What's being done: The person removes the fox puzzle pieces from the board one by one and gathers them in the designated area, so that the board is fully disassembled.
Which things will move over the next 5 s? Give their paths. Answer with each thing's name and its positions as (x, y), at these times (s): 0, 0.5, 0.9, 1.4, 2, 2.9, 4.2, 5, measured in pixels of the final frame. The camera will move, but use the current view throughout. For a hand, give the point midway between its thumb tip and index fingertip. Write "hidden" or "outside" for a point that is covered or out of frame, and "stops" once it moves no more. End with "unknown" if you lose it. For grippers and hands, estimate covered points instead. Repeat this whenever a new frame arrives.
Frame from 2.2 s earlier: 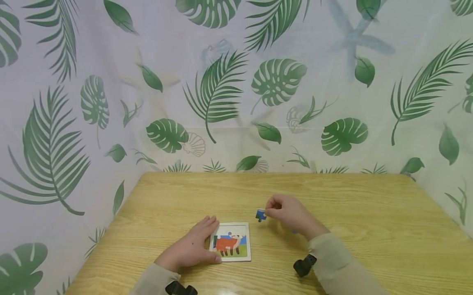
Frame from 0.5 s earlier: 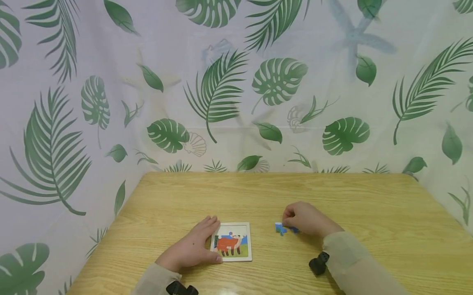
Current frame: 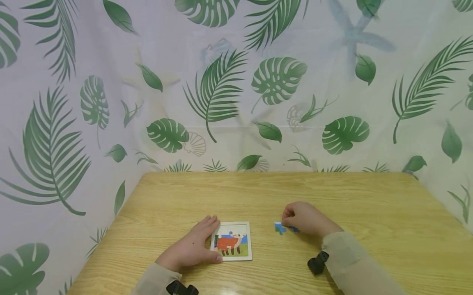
right hand: (287, 216) (286, 213) (282, 211) (272, 214) (256, 224) (252, 230) (252, 232) (258, 223)

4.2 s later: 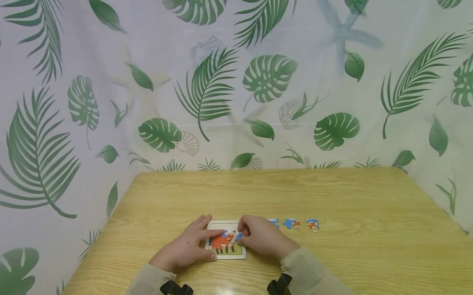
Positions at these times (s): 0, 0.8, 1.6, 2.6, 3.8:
orange, white and blue edge puzzle piece: (236, 237) (240, 232) (254, 229) (284, 226) (312, 237)
right hand: (246, 229) (252, 220) (264, 217) (290, 215) (313, 223)

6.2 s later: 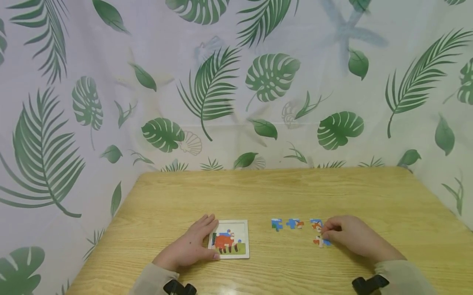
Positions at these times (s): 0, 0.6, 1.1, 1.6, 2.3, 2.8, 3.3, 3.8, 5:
right hand: (321, 228) (320, 222) (311, 220) (294, 221) (272, 223) (259, 224) (244, 225) (239, 224) (238, 228)

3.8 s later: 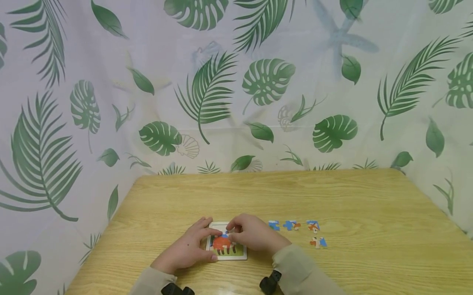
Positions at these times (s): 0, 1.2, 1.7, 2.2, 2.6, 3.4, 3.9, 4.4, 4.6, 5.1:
orange and blue center puzzle piece: (225, 239) (225, 240) (225, 240) (224, 240) (224, 240) (225, 239) (242, 232) (263, 233) (272, 235) (291, 238)
right hand: (236, 226) (235, 230) (235, 229) (234, 228) (234, 228) (235, 223) (250, 216) (269, 217) (276, 218) (291, 220)

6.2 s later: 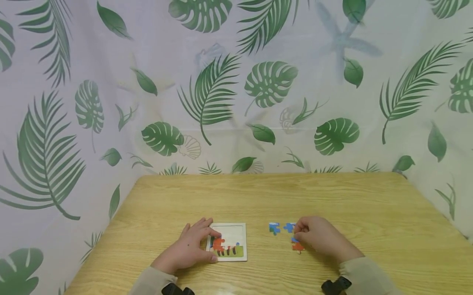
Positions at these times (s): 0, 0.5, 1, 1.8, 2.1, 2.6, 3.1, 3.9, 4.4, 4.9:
right hand: (297, 228) (297, 229) (296, 230) (296, 227) (296, 225) (291, 220) (286, 221) (265, 222) (254, 223) (243, 226)

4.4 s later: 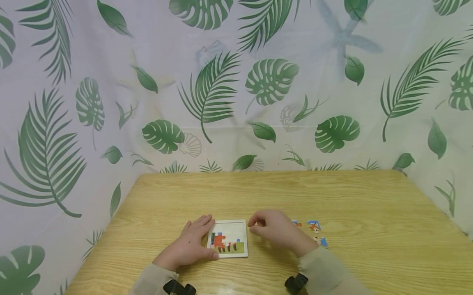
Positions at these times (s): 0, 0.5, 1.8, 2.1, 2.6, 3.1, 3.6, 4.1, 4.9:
right hand: (255, 221) (244, 224) (232, 227) (229, 228) (229, 231) (228, 231) (228, 230) (229, 227) (231, 227)

